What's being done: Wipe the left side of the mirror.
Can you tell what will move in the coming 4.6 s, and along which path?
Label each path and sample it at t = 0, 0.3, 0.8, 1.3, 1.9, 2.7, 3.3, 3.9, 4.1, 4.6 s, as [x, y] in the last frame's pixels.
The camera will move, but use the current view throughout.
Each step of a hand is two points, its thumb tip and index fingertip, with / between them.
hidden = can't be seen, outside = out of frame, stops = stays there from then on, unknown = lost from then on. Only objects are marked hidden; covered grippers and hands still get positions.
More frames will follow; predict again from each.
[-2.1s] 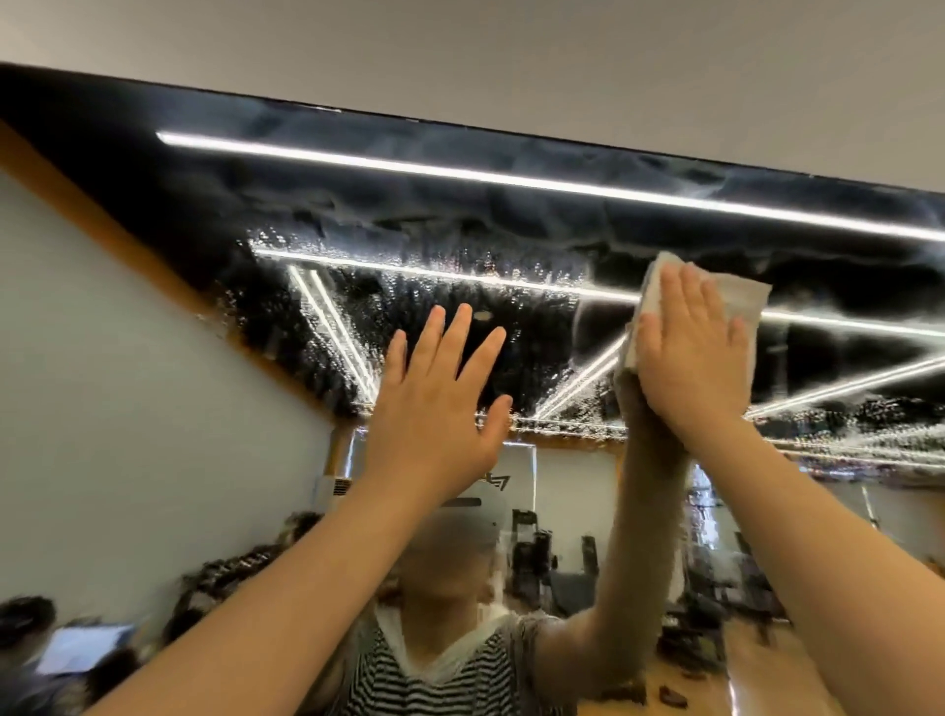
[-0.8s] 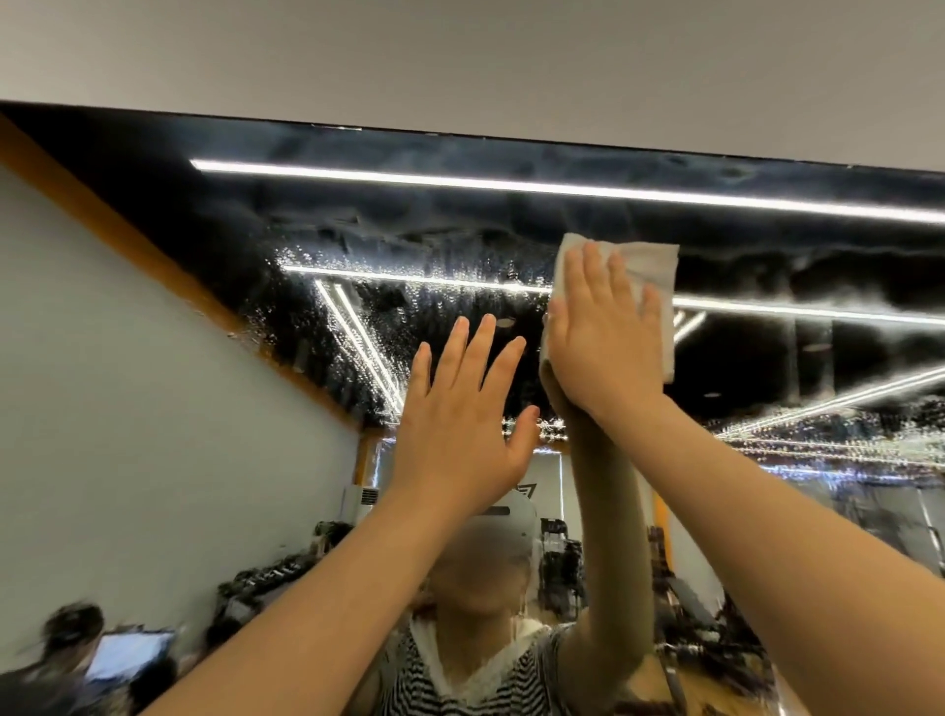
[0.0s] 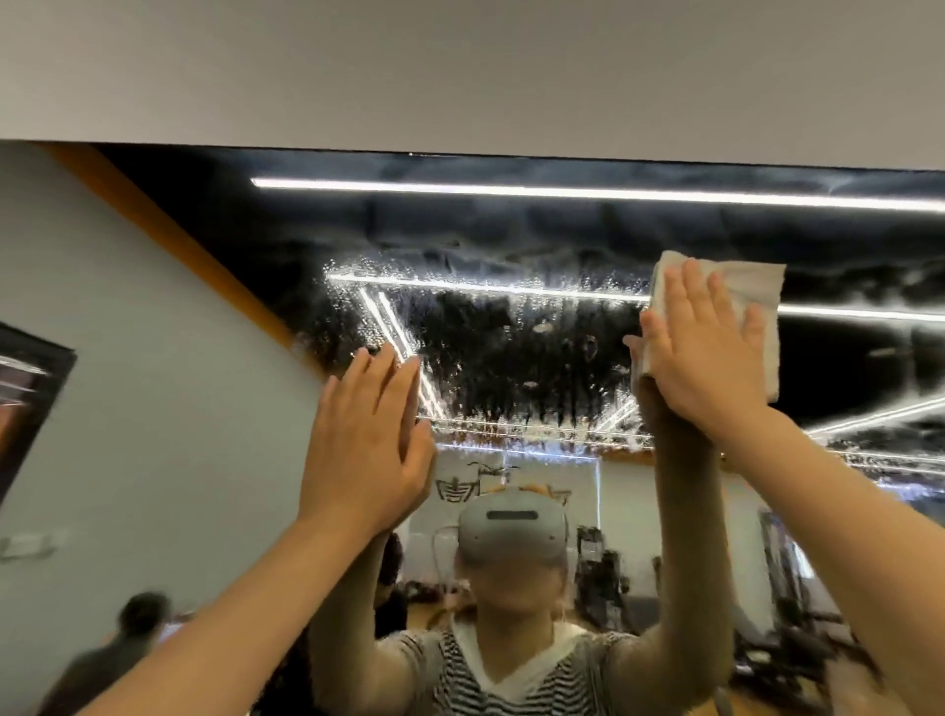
white folded cloth: [715, 326] [566, 309] [664, 317] [521, 312] [581, 313] [521, 317] [522, 318] [500, 323] [498, 325] [375, 309]
left hand: [424, 417]/[408, 361] [425, 418]/[411, 353] [418, 420]/[407, 357] [420, 419]/[409, 356] [420, 419]/[408, 358] [422, 416]/[409, 351] [426, 418]/[414, 351] [140, 426]/[168, 368] [148, 429]/[171, 366] [153, 428]/[175, 365]
right hand: [649, 312]/[676, 263] [504, 301]/[526, 247] [615, 310]/[630, 262] [466, 312]/[486, 255] [525, 307]/[555, 254] [456, 316]/[485, 257] [461, 316]/[487, 258] [445, 324]/[479, 276] [441, 323]/[481, 277] [322, 310]/[350, 260]

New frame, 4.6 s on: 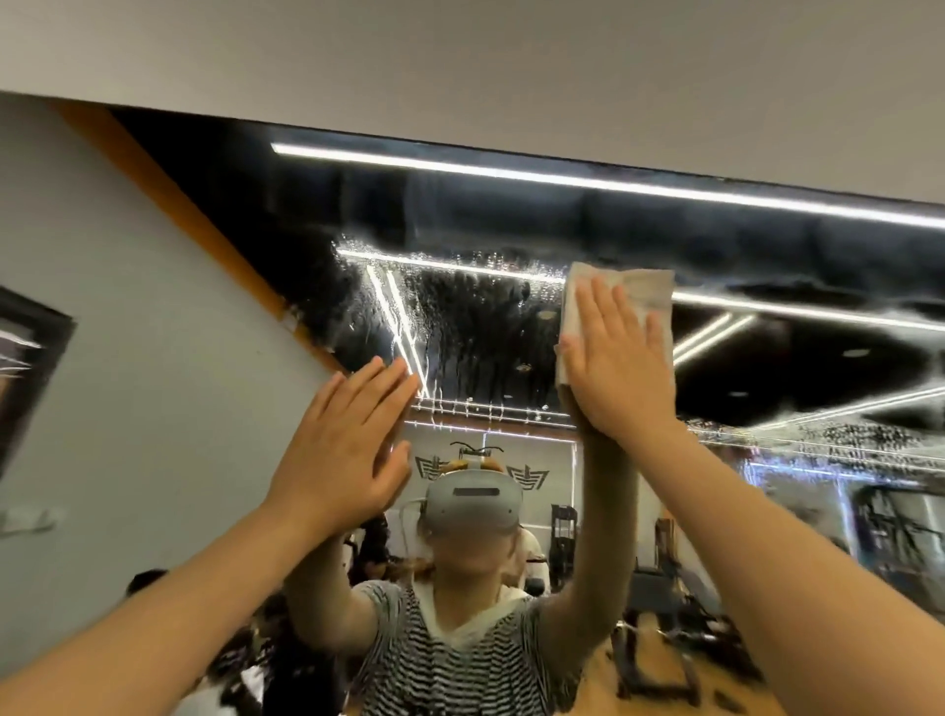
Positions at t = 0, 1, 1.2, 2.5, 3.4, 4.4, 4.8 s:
white folded cloth: [619, 329] [592, 312] [687, 330] [528, 315] [527, 317] [366, 293] [433, 299]
left hand: [409, 438]/[412, 374] [406, 443]/[411, 377] [405, 444]/[410, 378] [406, 439]/[413, 371] [407, 443]/[413, 379] [177, 402]/[185, 338] [182, 404]/[192, 342]
right hand: [565, 327]/[581, 277] [543, 312]/[558, 263] [638, 325]/[664, 278] [481, 312]/[505, 258] [474, 314]/[507, 263] [313, 288]/[350, 240] [376, 297]/[428, 251]

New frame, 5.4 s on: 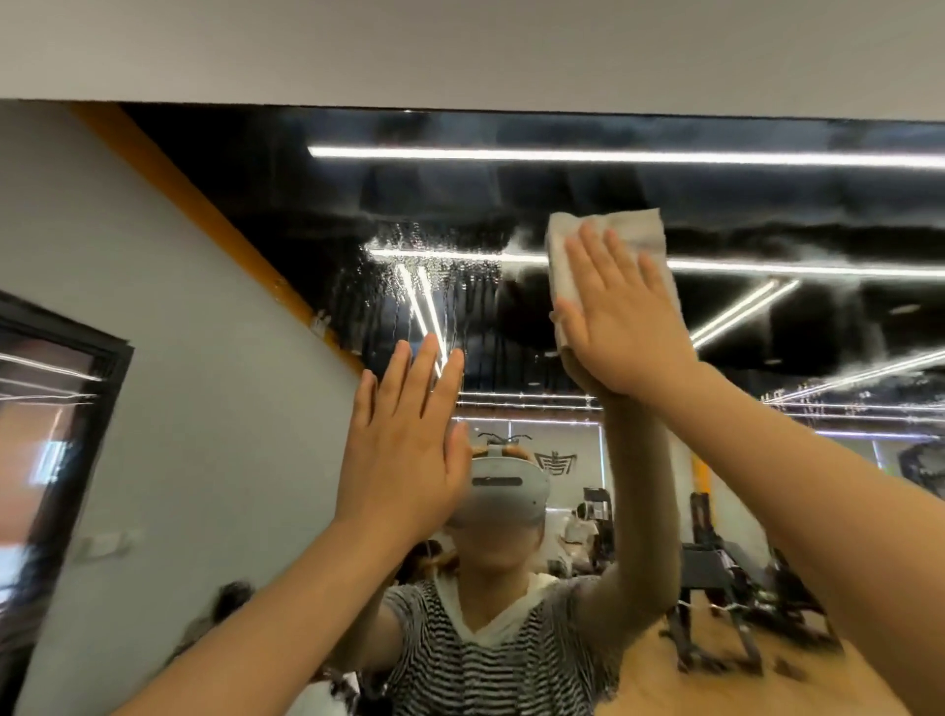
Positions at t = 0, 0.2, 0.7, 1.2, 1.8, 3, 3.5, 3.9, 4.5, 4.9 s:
white folded cloth: [610, 281] [728, 287] [616, 275] [540, 278] [542, 280] [515, 275] [463, 283] [487, 275] [508, 286] [538, 281]
left hand: [456, 420]/[450, 352] [456, 419]/[448, 352] [460, 419]/[450, 351] [462, 417]/[450, 346] [459, 419]/[449, 351] [219, 393]/[215, 326] [220, 393]/[217, 327] stops
right hand: [562, 294]/[574, 231] [675, 291]/[693, 232] [555, 272]/[591, 215] [480, 283]/[510, 222] [479, 285]/[509, 228] [461, 267]/[499, 221] [414, 295]/[434, 236] [427, 274]/[468, 224] [462, 302]/[488, 246] [479, 282]/[517, 229]

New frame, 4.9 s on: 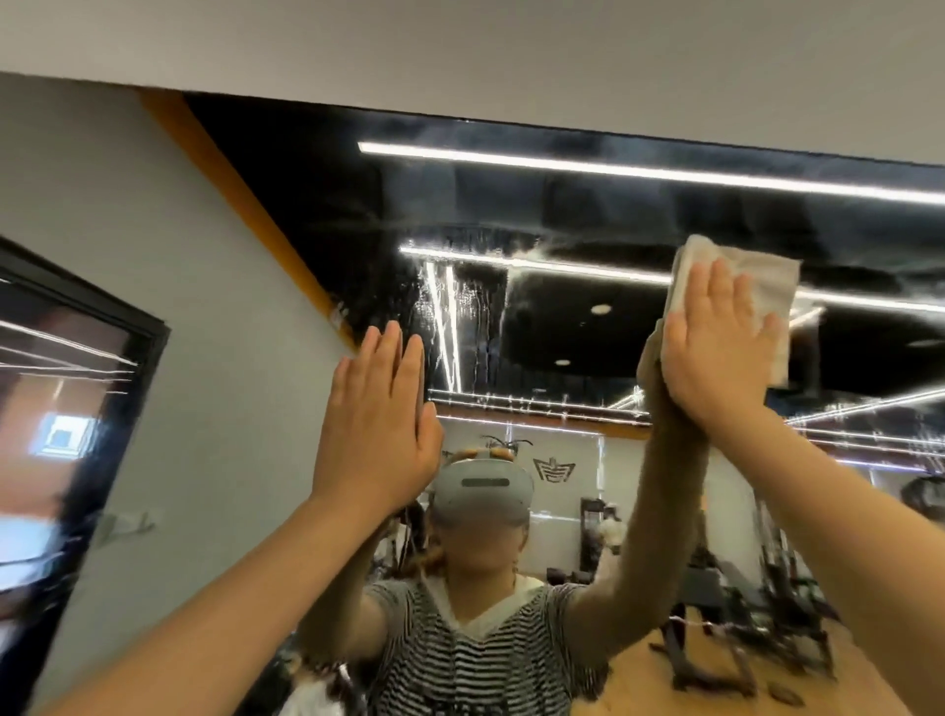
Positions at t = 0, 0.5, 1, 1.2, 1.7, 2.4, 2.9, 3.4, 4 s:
white folded cloth: [732, 312] [551, 292] [541, 283] [467, 271] [575, 283] [551, 281] [395, 266] [485, 280] [317, 248]
left hand: [426, 400]/[408, 337] [428, 398]/[412, 332] [425, 402]/[407, 336] [430, 395]/[412, 327] [429, 404]/[413, 341] [208, 377]/[185, 317] [203, 379]/[184, 316] [207, 386]/[195, 332] [218, 388]/[197, 334]
right hand: [674, 307]/[701, 258] [516, 298]/[523, 248] [494, 278]/[511, 233] [415, 275]/[430, 222] [529, 288]/[544, 241] [501, 279]/[533, 232] [341, 262]/[374, 217] [436, 276]/[476, 228] [262, 256]/[280, 199]

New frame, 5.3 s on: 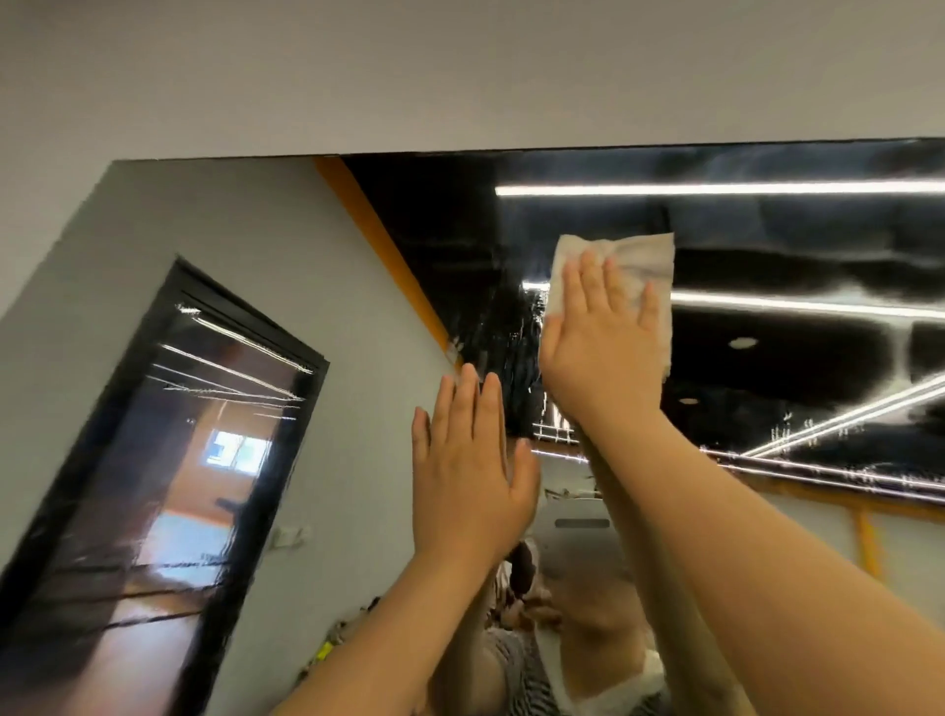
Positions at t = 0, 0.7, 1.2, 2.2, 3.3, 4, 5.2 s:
white folded cloth: [610, 307] [611, 305] [614, 306] [508, 293] [394, 278] [484, 297] [458, 325]
left hand: [523, 436]/[486, 357] [506, 441]/[482, 379] [494, 439]/[496, 375] [299, 408]/[301, 354] [289, 404]/[301, 348] [296, 404]/[304, 355] [289, 406]/[302, 360]
right hand: [553, 308]/[576, 253] [551, 311]/[577, 253] [554, 310]/[576, 259] [461, 294]/[489, 247] [348, 289]/[366, 241] [437, 294]/[469, 248] [410, 325]/[450, 281]

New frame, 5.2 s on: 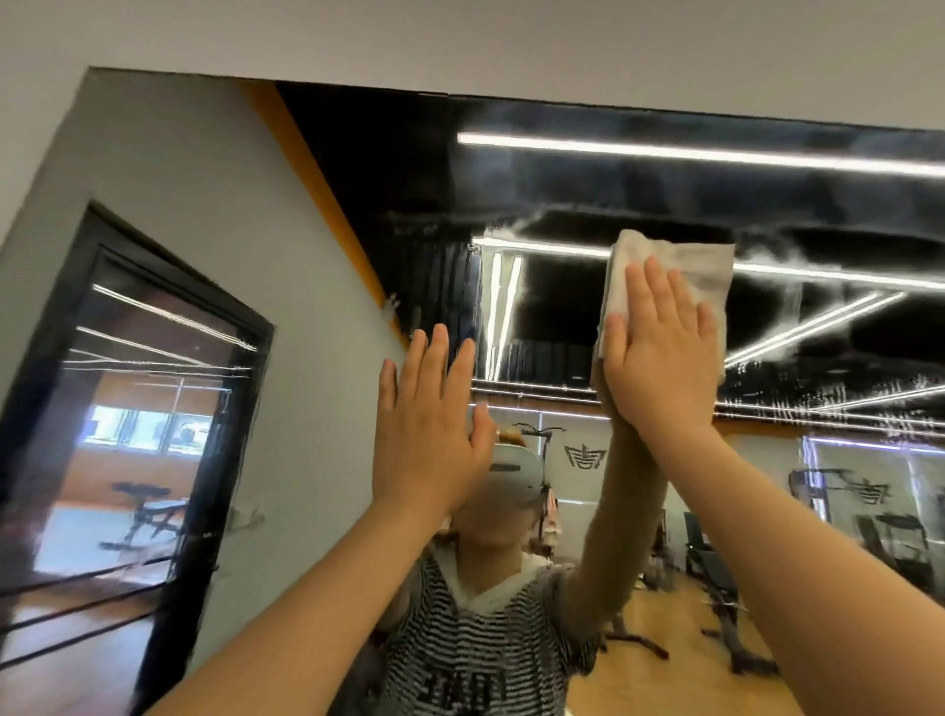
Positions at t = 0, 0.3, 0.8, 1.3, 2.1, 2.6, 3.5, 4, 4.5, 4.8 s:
white folded cloth: [666, 309] [668, 307] [666, 305] [646, 301] [497, 259] [433, 259] [424, 259] [309, 262] [297, 265] [309, 267]
left hand: [476, 400]/[460, 345] [477, 398]/[458, 342] [475, 403]/[459, 349] [237, 369]/[234, 325] [230, 374]/[231, 315] stops
right hand: [616, 308]/[637, 259] [618, 311]/[636, 262] [613, 313]/[634, 261] [584, 307]/[621, 257] [438, 264]/[479, 218] [379, 278]/[413, 223] [360, 268]/[412, 212] [243, 272]/[281, 211] [224, 276]/[285, 217] [233, 278]/[290, 224]

